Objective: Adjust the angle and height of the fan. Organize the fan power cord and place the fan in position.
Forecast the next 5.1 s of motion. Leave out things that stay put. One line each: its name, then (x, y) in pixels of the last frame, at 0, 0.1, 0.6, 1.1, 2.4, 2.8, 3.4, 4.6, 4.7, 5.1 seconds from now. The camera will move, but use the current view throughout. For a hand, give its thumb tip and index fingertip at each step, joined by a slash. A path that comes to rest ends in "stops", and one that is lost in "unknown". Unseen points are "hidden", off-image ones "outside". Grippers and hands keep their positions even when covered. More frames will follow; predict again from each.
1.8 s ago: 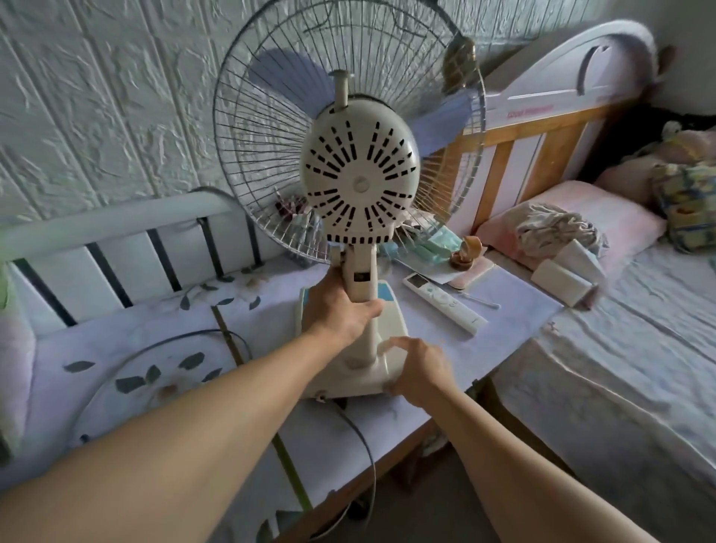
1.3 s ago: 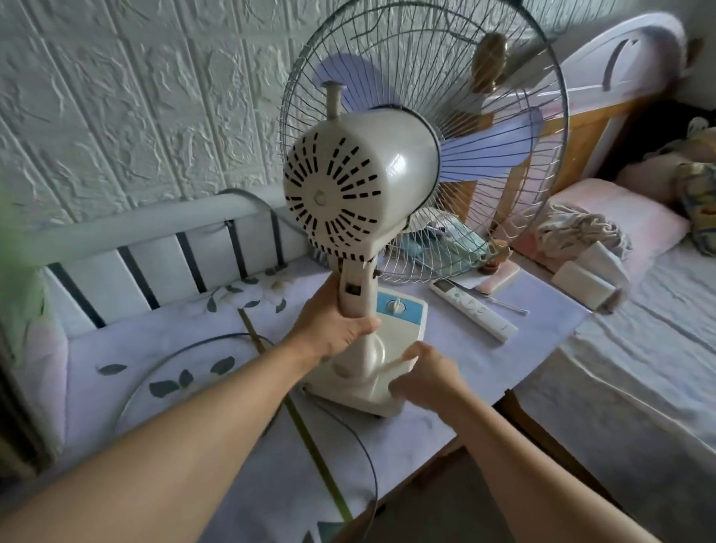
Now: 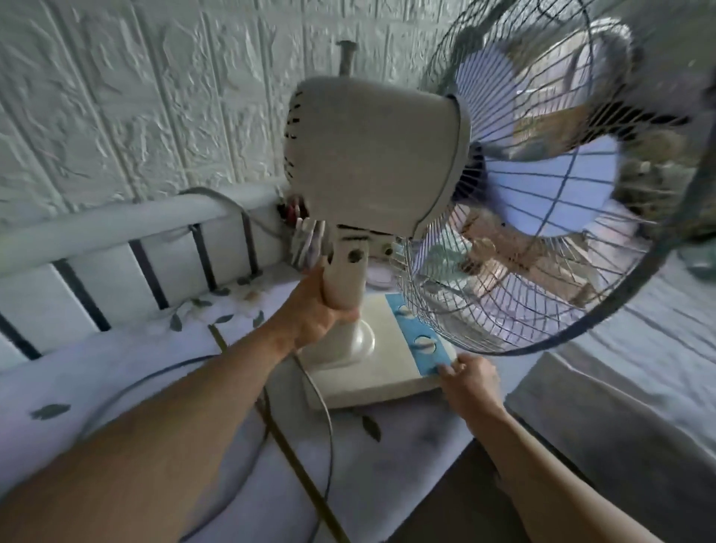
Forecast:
gray fan power cord: (162, 371) (162, 371) (162, 371) (162, 371) (104, 261) outside hidden hidden hidden hidden
left hand: (363, 314)/(347, 269) (362, 311)/(334, 272) (362, 313)/(340, 278) (343, 331)/(318, 296) outside unknown
right hand: (440, 364)/(445, 376) (439, 364)/(442, 373) (431, 374)/(441, 387) (430, 378)/(461, 366) (16, 206)/(43, 298) unknown

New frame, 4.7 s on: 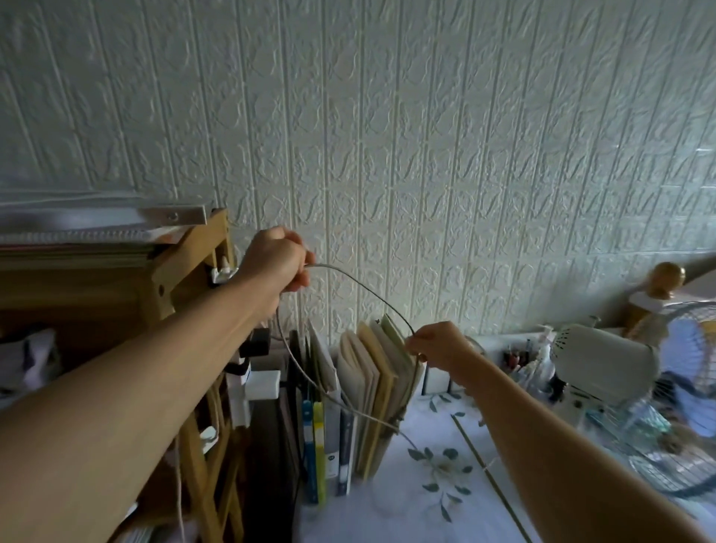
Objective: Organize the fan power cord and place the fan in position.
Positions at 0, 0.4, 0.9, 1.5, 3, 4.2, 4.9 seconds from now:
gray fan power cord: (356, 281) (368, 296) (345, 290) (348, 323) (399, 534) stops
left hand: (288, 266)/(303, 249) (342, 288)/(351, 308) (307, 300)/(315, 292) (326, 324)/(329, 315) outside/(681, 493) outside outside
right hand: (407, 343)/(410, 355) (385, 313)/(384, 323) (386, 305)/(384, 306) (395, 301)/(391, 305) outside outside outside

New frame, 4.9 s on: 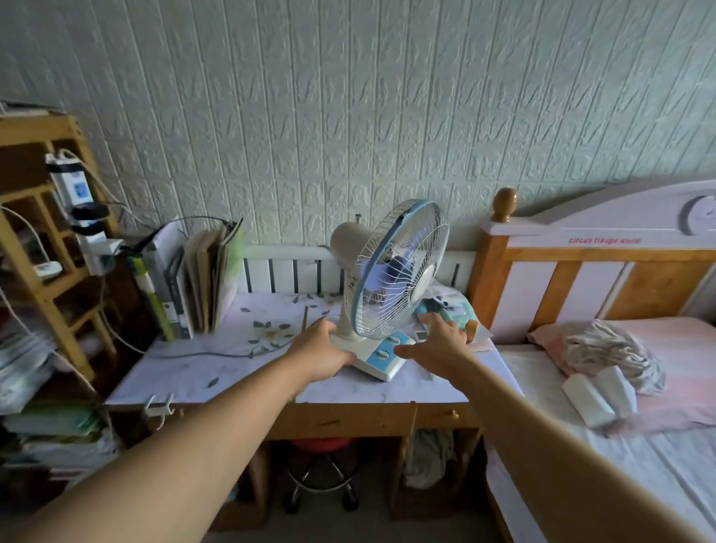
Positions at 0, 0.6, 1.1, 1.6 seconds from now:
white desk fan with blue blades: (378, 283) (378, 283) (384, 262) (384, 260)
left hand: (358, 352)/(340, 325) (341, 351)/(333, 325) (357, 325)/(346, 301) (357, 319)/(345, 299)
right hand: (392, 347)/(419, 318) (369, 381)/(396, 348) (372, 375)/(387, 346) (380, 376)/(383, 345)

